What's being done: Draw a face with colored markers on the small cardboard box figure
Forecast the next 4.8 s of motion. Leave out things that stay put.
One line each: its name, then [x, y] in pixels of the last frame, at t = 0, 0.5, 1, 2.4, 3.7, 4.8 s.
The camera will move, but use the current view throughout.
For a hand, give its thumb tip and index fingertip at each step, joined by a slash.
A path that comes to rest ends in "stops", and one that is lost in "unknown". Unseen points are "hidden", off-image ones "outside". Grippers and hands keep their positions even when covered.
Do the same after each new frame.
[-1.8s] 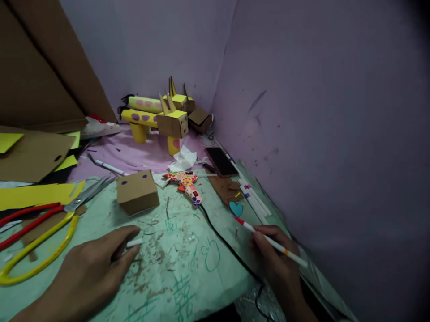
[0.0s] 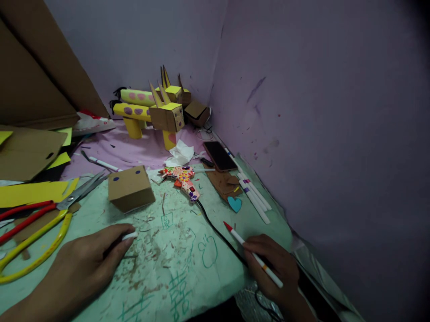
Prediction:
small cardboard box head with ears: [130, 188] [130, 188] [130, 188] [130, 188] [130, 188] [139, 199]
white marker with red tip and orange band: [254, 255] [254, 254] [253, 256] [257, 250] hidden [184, 202]
small white marker cap: [130, 235] [130, 235] [129, 235] [130, 235] [121, 239] [121, 239]
left hand: [132, 238]/[133, 233] [132, 238]/[134, 233] [131, 239]/[133, 234] [131, 239]/[133, 233] [127, 205]/[106, 173] [134, 217]/[123, 185]

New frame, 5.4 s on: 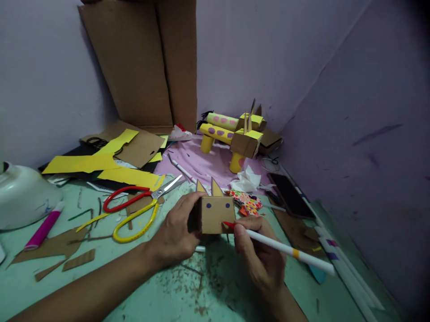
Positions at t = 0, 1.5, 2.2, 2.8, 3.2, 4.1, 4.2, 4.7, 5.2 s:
small cardboard box head with ears: [216, 215] [216, 215] [216, 214] [216, 213] [215, 210] [212, 206] stops
white marker with red tip and orange band: [278, 246] [275, 244] [273, 250] [278, 236] [269, 229] [222, 240] [225, 265] [217, 278] [210, 272]
right hand: [238, 227]/[232, 230] [235, 226]/[229, 230] [233, 229]/[227, 230] [253, 219]/[243, 222] [249, 216]/[247, 226] [259, 235]/[213, 233] [250, 225]/[204, 246] [215, 257]/[208, 301] [203, 257]/[197, 294]

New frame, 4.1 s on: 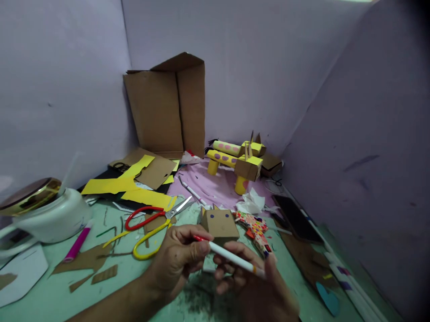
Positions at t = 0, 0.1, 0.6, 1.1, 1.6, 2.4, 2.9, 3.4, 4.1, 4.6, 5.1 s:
white marker with red tip and orange band: [230, 257] [234, 278] [228, 291] [221, 284] [227, 292] [222, 299] [223, 295] [238, 299] [231, 292] [232, 302] [224, 284]
right hand: [261, 252]/[223, 250] [254, 244]/[215, 263] [225, 272]/[220, 317] [216, 270]/[210, 309] [222, 265]/[198, 293] [209, 278]/[202, 289] [204, 282]/[204, 296] [231, 269]/[217, 290] [217, 276]/[205, 289] [229, 281]/[208, 298] [212, 277]/[206, 282]

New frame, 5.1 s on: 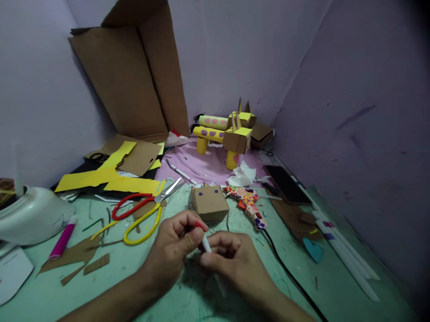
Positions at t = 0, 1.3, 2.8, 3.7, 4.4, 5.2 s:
small cardboard box head with ears: [210, 203] [210, 203] [210, 203] [215, 210] stops
white marker with red tip and orange band: [212, 258] [222, 249] [261, 216] [281, 220] [267, 226] [277, 237]
left hand: [211, 230]/[204, 235] [212, 229]/[207, 216] [190, 195]/[179, 195] [209, 214]/[196, 194] [210, 216]/[197, 194] [211, 217]/[197, 194]
right hand: [199, 253]/[196, 257] [204, 234]/[205, 237] [259, 210]/[267, 213] [260, 211]/[254, 195] [239, 222]/[233, 219] [239, 226]/[232, 224]

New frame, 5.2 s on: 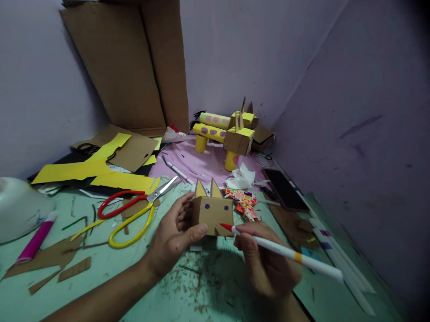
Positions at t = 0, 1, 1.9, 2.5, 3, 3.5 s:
small cardboard box head with ears: [214, 216] [215, 216] [208, 205] stops
white marker with red tip and orange band: [281, 250] [278, 252] [277, 227] [245, 274] [264, 276] [260, 253]
small white marker cap: [196, 248] [196, 248] [192, 236] [189, 226] [189, 234] [193, 238]
left hand: [208, 222]/[193, 195] [208, 223]/[194, 195] [187, 270]/[197, 264] [197, 228]/[190, 228] [198, 232]/[195, 226] [199, 241]/[202, 220]
right hand: [238, 233]/[232, 231] [237, 235]/[229, 234] [247, 220]/[240, 223] [216, 261]/[210, 260] [230, 258]/[224, 258] [229, 242]/[221, 250]

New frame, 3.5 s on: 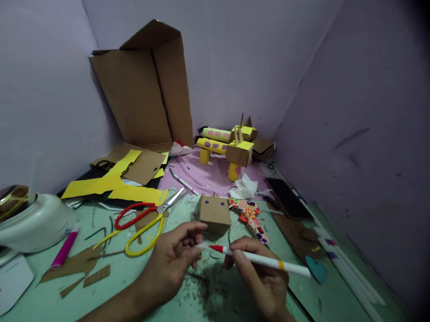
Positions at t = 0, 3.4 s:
thick magenta marker with white cap: [66, 248] [185, 291]
left hand: [206, 249]/[209, 229] [153, 285]/[171, 287]
right hand: [233, 249]/[227, 256] [222, 261]/[202, 296]

